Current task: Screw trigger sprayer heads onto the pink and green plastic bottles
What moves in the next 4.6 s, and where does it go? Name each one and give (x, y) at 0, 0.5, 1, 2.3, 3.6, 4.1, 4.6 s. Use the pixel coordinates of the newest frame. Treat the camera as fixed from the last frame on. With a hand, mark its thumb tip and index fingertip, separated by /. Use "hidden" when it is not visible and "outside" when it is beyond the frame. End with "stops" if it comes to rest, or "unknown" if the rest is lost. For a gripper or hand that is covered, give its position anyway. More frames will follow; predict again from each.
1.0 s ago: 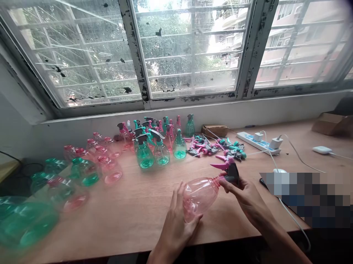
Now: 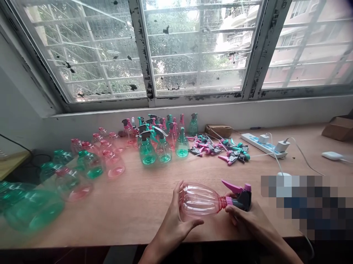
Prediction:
left hand: (203, 221)/(184, 181) (201, 221)/(186, 181) (204, 222)/(187, 182) (201, 216)/(189, 183) (200, 212)/(187, 182) (202, 215)/(187, 181) (204, 219)/(187, 183)

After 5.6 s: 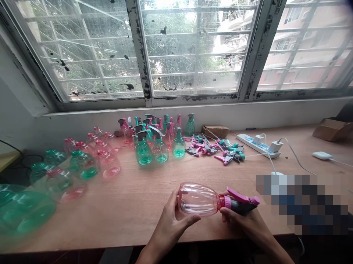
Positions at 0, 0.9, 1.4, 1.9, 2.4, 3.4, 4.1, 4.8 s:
left hand: (200, 214)/(188, 185) (197, 216)/(182, 181) (195, 213)/(180, 180) (197, 213)/(182, 181) (194, 210)/(183, 182) (199, 216)/(183, 180) stops

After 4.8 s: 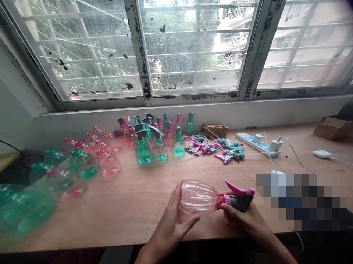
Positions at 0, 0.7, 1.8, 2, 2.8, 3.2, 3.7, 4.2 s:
translucent pink plastic bottle: (198, 197) (197, 198) (199, 194) (198, 197) (198, 196) (198, 196) (184, 189) (168, 174)
pink and black trigger sprayer head: (242, 199) (239, 202) (242, 200) (241, 201) (241, 202) (233, 192) (205, 165) (162, 154)
left hand: (197, 215)/(182, 181) (196, 211)/(183, 181) (197, 213)/(184, 180) (197, 215)/(183, 180) (196, 212)/(180, 179) (199, 216)/(188, 186) (187, 204)/(171, 184) (175, 184)/(165, 182)
right hand: (221, 203)/(218, 198) (219, 205)/(218, 198) (221, 203)/(218, 198) (220, 204)/(218, 198) (220, 205)/(221, 216) (219, 194)/(224, 209) (220, 199)/(216, 190) (218, 198)/(214, 200)

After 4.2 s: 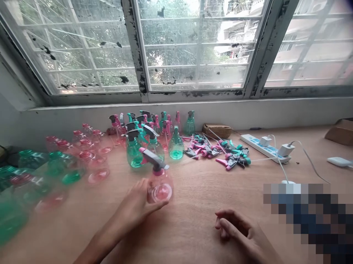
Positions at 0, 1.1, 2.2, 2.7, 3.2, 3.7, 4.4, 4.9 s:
translucent pink plastic bottle: (161, 186) (170, 156) stops
pink and black trigger sprayer head: (155, 161) (167, 133) stops
translucent pink plastic bottle: (96, 168) (96, 168) (182, 218) (184, 211) (190, 215) (194, 214) (192, 225) (196, 223)
pink and black trigger sprayer head: (228, 162) (228, 162) (227, 187) (243, 205) (273, 238) (241, 218) (238, 219) (248, 220)
left hand: (169, 197)/(157, 192) (123, 164)/(128, 160) (196, 241)/(174, 199) (175, 225)/(173, 202) (186, 229)/(185, 206) (182, 232)/(191, 212) (177, 225)/(174, 196) (195, 262)/(176, 195)
right hand: (221, 219)/(216, 219) (220, 222)/(215, 223) (222, 191)/(220, 181) unknown

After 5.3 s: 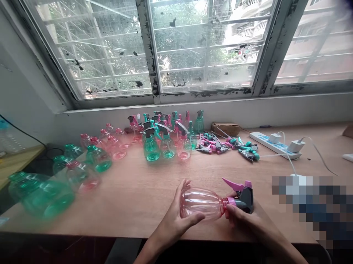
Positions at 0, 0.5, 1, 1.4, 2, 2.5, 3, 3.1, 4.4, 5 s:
translucent pink plastic bottle: (202, 205) (204, 204) (203, 203) (203, 202) (205, 208) (207, 201) stops
pink and black trigger sprayer head: (243, 197) (248, 204) (247, 202) (247, 200) (249, 202) (254, 202) stops
left hand: (203, 214)/(187, 180) (208, 228)/(187, 179) (194, 202)/(189, 183) (195, 204)/(189, 183) (194, 210)/(186, 180) (205, 223)/(188, 179) (204, 222)/(188, 180) (205, 224)/(189, 181) stops
right hand: (226, 202)/(228, 203) (227, 206)/(229, 208) (227, 205)/(228, 208) (228, 203)/(228, 205) (230, 206)/(230, 210) (234, 203)/(231, 201) (236, 203)/(233, 202) (235, 203)/(232, 202) (235, 202)/(233, 207) (235, 201)/(234, 207)

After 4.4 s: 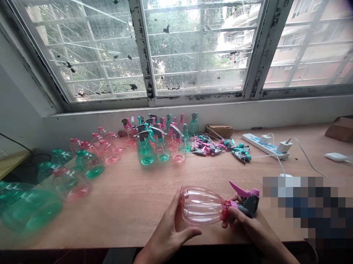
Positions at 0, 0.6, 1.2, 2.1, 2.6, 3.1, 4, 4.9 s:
left hand: (199, 230)/(184, 186) (199, 230)/(184, 186) (202, 233)/(187, 186) (199, 231)/(183, 186) (198, 230)/(183, 186) (198, 229)/(183, 187) (201, 237)/(183, 188) (200, 235)/(182, 185)

